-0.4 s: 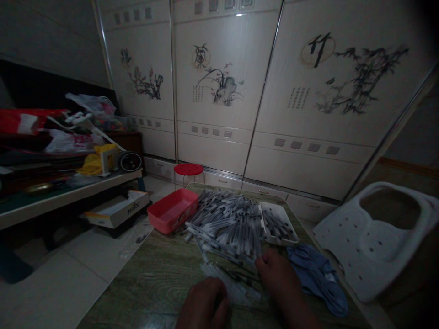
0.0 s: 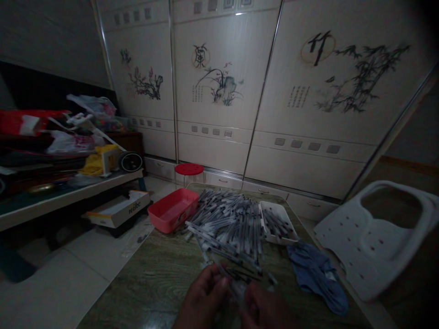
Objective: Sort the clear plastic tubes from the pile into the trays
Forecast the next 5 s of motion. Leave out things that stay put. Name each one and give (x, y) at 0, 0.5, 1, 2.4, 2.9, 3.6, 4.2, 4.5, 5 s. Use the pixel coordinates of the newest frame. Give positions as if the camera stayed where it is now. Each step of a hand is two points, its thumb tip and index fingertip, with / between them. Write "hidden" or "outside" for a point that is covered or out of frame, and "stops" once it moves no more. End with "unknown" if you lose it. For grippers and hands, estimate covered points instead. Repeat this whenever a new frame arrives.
clear pen with black tip: (232, 284) (223, 279) (200, 263) (242, 272) (226, 276) (228, 277) (229, 277) (228, 276) (211, 264)
left hand: (226, 277)/(227, 269) (223, 270)/(225, 276) (208, 259)/(208, 270) (240, 280)/(239, 285) (232, 273)/(234, 282) (234, 274)/(235, 281) (236, 272)/(235, 280) (239, 276)/(236, 273) (225, 263)/(222, 262)

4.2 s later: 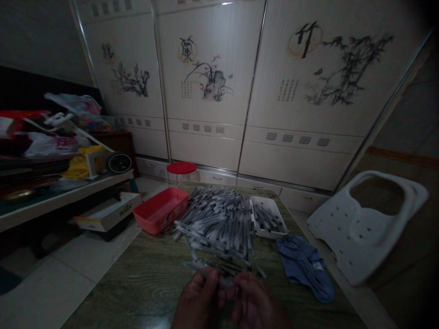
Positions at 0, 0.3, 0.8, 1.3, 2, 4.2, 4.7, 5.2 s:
clear pen with black tip: (213, 276) (212, 276) (195, 264) (182, 265) hidden hidden hidden hidden
clear pen with black tip: hidden hidden hidden hidden hidden (220, 258) (235, 277) (213, 274)
left hand: (219, 271)/(220, 278) (222, 275)/(221, 271) (208, 262)/(207, 262) (193, 269)/(181, 257) (204, 286)/(204, 265) (221, 282)/(229, 286) (220, 278)/(220, 266) (216, 268)/(221, 273)
right hand: (239, 278)/(236, 283) (231, 280)/(230, 296) (244, 283)/(247, 292) (266, 276)/(263, 279) (271, 270)/(267, 264) (237, 280)/(237, 299) (259, 264)/(252, 286) (243, 275)/(239, 302)

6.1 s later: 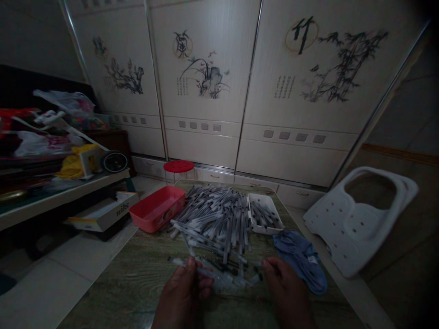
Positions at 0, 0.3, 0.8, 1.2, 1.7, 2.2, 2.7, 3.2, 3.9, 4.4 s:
clear pen with black tip: (192, 268) (198, 268) (229, 281) (230, 288) (217, 272) stops
left hand: (197, 257)/(200, 267) (201, 258)/(206, 267) (239, 295)/(238, 315) (231, 295)/(227, 273) (217, 266)/(219, 270) (214, 264)/(217, 270) (215, 263)/(216, 270) stops
right hand: (264, 262)/(261, 268) (268, 265)/(265, 270) (245, 266)/(244, 285) (253, 267)/(255, 291) (244, 267)/(239, 294) (241, 271)/(235, 297) (242, 271)/(239, 293) (245, 269)/(239, 290) (244, 270)/(238, 291) (240, 276)/(241, 289)

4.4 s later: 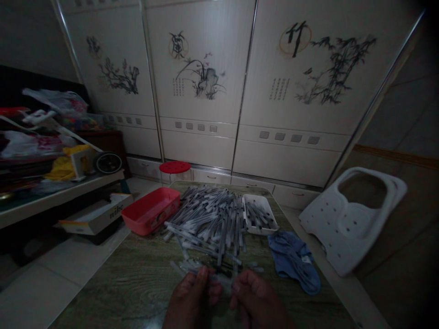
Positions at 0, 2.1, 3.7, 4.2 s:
clear pen with black tip: (209, 275) (175, 276) hidden hidden
thin black ink refill: hidden (265, 272) (252, 264) hidden
left hand: (210, 266)/(210, 276) (181, 274)/(173, 260) (200, 300)/(211, 288) (199, 302)/(210, 286)
right hand: (232, 279)/(233, 293) (280, 281)/(281, 295) (214, 250)/(215, 252) (206, 227)/(204, 224)

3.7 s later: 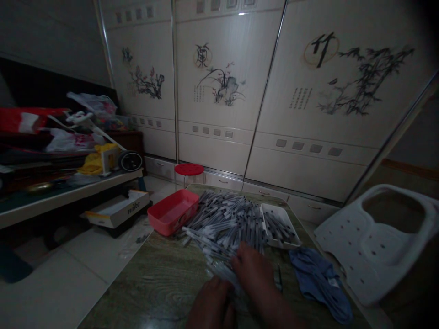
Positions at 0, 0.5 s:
right hand: (239, 258)/(238, 260) (230, 234)/(227, 230)

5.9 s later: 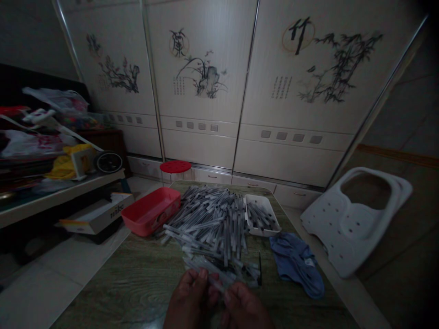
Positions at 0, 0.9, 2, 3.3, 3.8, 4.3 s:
clear pen with black tip: (209, 279) (198, 270) hidden hidden hidden hidden
thin black ink refill: hidden (274, 260) (259, 263) stops
left hand: (207, 269)/(207, 280) (203, 264)/(205, 270) outside unknown
right hand: (227, 288)/(224, 305) (293, 268)/(290, 276) (281, 268)/(276, 269) (301, 280)/(302, 296) unknown

